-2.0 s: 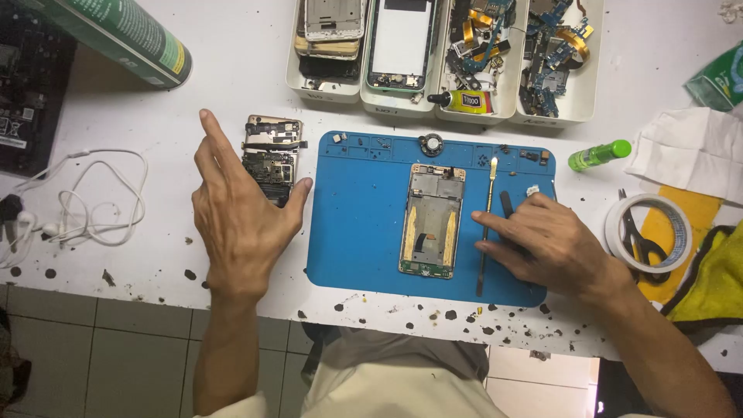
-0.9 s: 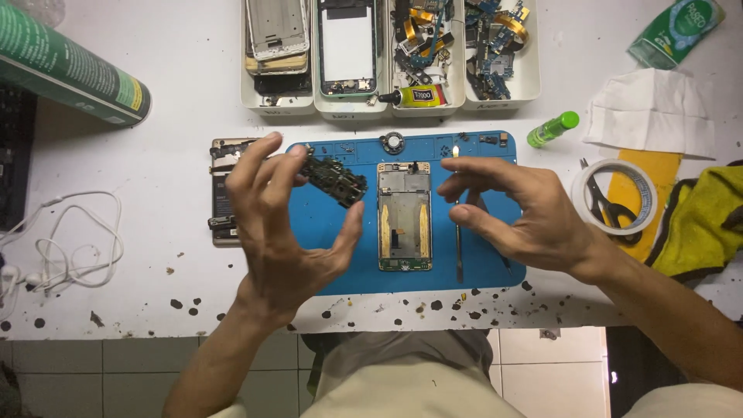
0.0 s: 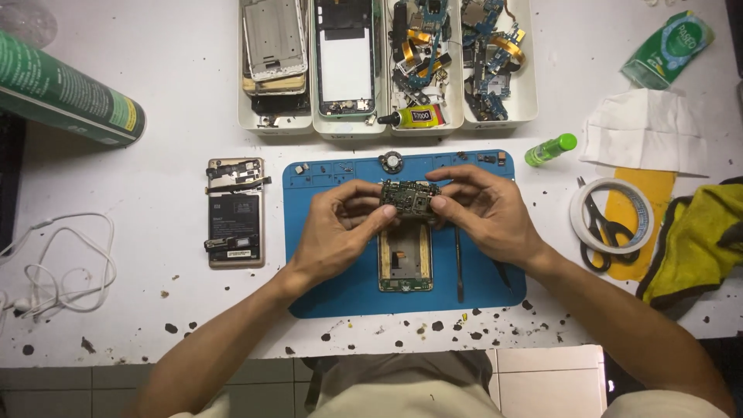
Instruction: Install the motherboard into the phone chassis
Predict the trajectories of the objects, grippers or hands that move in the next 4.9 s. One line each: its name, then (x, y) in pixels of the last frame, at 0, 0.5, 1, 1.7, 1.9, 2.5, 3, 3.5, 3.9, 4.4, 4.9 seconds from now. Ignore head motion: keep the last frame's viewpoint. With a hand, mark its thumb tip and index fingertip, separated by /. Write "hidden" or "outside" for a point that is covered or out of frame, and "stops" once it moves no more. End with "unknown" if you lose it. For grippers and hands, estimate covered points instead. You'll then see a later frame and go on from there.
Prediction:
green phone motherboard: (410, 199) (489, 151) (493, 147) (435, 190) (429, 194) (412, 211) (412, 226) (411, 226) (413, 214) (412, 200) (410, 201)
left hand: (393, 208)/(390, 191) (231, 146)/(262, 150) (240, 143)/(237, 127) (355, 190)/(355, 169) (363, 194)/(357, 171) (388, 214)/(390, 196) (377, 220)/(389, 227) (375, 221)/(384, 233) (384, 215)/(385, 206) (383, 207)/(385, 182) (379, 209)/(383, 181)
right hand: (435, 202)/(429, 174) (515, 151)/(511, 127) (519, 149)/(521, 123) (462, 188)/(463, 165) (455, 196)/(452, 168) (441, 217)/(439, 205) (435, 233)/(436, 226) (438, 233)/(450, 216) (445, 220)/(451, 203) (445, 204)/(438, 180) (444, 212)/(434, 179)

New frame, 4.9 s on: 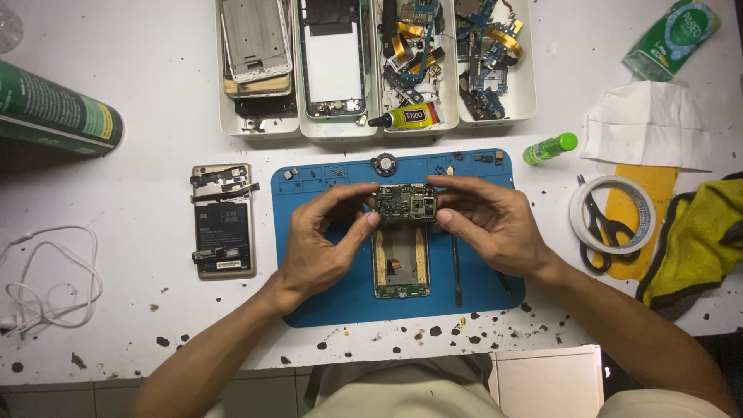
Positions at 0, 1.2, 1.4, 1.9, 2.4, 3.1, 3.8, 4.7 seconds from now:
green phone motherboard: (406, 203) (410, 204) (410, 204) (406, 203) (407, 204) (405, 205) (426, 181) (417, 235)
left hand: (374, 214)/(377, 185) (375, 214)/(381, 189) (376, 213)/(382, 186) (374, 214)/(380, 186) (374, 214)/(379, 187) (372, 214)/(381, 186) (357, 206)/(358, 171) (406, 247)/(415, 219)
right hand: (443, 215)/(431, 179) (438, 214)/(436, 181) (437, 218)/(435, 185) (436, 217)/(429, 180) (437, 216)/(431, 180) (439, 214)/(428, 183) (455, 197)/(456, 150) (417, 247)/(403, 210)

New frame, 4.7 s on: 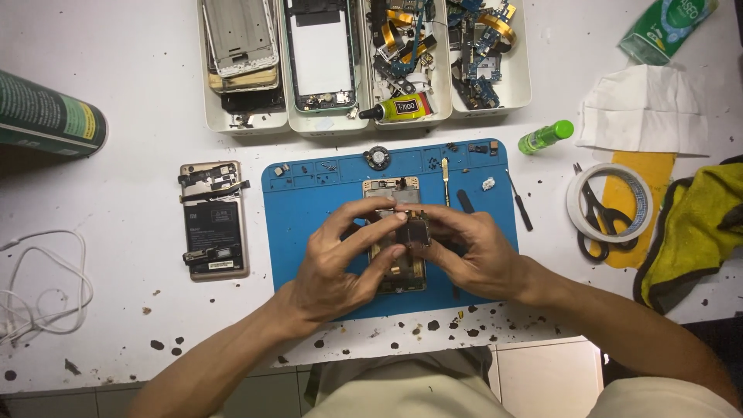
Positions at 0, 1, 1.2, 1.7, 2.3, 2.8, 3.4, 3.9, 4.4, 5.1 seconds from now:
green phone motherboard: (411, 230) (404, 221) (406, 228) (404, 232) (408, 235) (404, 238) (400, 228) (401, 216) (399, 214) (411, 217)
left hand: (400, 242)/(408, 213) (380, 227)/(371, 193) (381, 231)/(378, 202) (385, 236)/(387, 225) (390, 246)/(393, 243) (383, 235)/(383, 231) (376, 224)/(372, 205) (370, 216)/(367, 197) (366, 214)/(365, 194) (391, 241)/(388, 208)
right hand: (412, 241)/(396, 205) (419, 236)/(407, 195) (418, 242)/(403, 210) (431, 222)/(419, 230) (433, 227)/(423, 239) (415, 245)/(405, 228) (418, 242)/(411, 209) (421, 232)/(413, 195) (425, 221)/(416, 181) (423, 234)/(418, 188)

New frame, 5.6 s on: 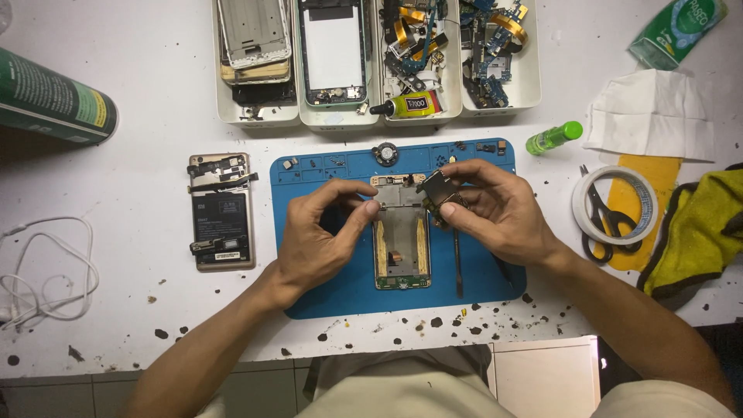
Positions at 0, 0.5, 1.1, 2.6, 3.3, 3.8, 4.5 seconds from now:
green phone motherboard: (441, 195) (425, 212) (416, 212) (406, 207) (403, 200) (405, 206) (436, 212)
left hand: (373, 204)/(377, 192) (382, 208)/(392, 190) (378, 211)/(383, 192) (375, 211)/(373, 183) (368, 203)/(368, 177) (372, 205)/(371, 179) (386, 224)/(395, 195)
right hand: (446, 209)/(439, 174) (433, 221)/(426, 176) (439, 220)/(425, 181) (431, 231)/(422, 196) (428, 219)/(427, 176) (424, 222)/(418, 183) (426, 233)/(425, 186)

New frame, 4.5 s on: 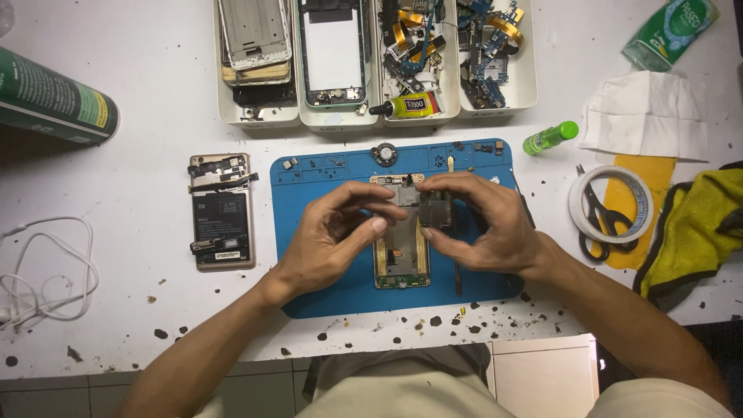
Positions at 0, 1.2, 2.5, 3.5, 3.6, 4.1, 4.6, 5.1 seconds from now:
green phone motherboard: (435, 210) (409, 211) (403, 196) (397, 195) (396, 195) (398, 201) stops
left hand: (386, 222)/(395, 194) (379, 210)/(377, 188) (373, 203)/(376, 182) (356, 201)/(371, 184) (359, 202)/(370, 185) stops
right hand: (425, 231)/(424, 185) (427, 222)/(422, 177) (423, 210)/(421, 179) (419, 203)/(414, 174) (417, 205)/(414, 176) (417, 209)/(414, 184) (416, 209)/(414, 181) (416, 210)/(414, 169)

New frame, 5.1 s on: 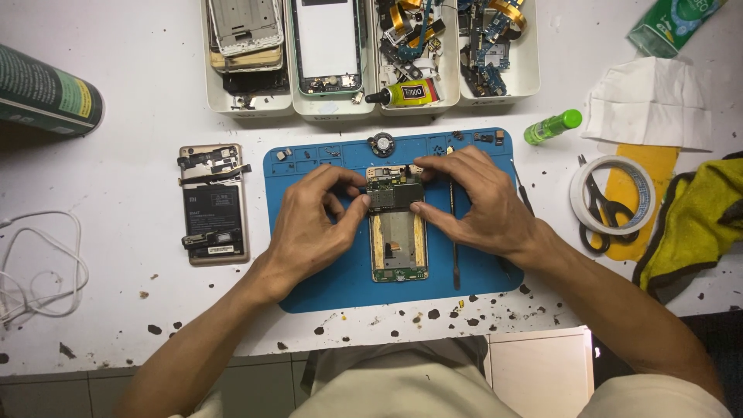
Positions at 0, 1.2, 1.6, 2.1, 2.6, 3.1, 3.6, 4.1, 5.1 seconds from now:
green phone motherboard: (396, 194) (407, 202) (416, 222) (435, 177) (417, 179) (441, 153) (433, 161) (437, 158) (412, 182)
left hand: (361, 195)/(364, 182) (375, 205)/(372, 187) (388, 215)/(386, 197) (328, 159)/(323, 147) (332, 164)/(336, 151) (335, 167)/(343, 156) (342, 168)/(346, 164) (348, 170)/(352, 161) (350, 173)/(355, 171)
right hand: (415, 203)/(412, 160) (424, 234)/(439, 162) (403, 244)/(407, 198) (432, 194)/(441, 153) (422, 191)/(426, 158) (464, 164)/(436, 159) (454, 175)/(433, 160) (455, 173)/(435, 153) (419, 196)/(423, 160)

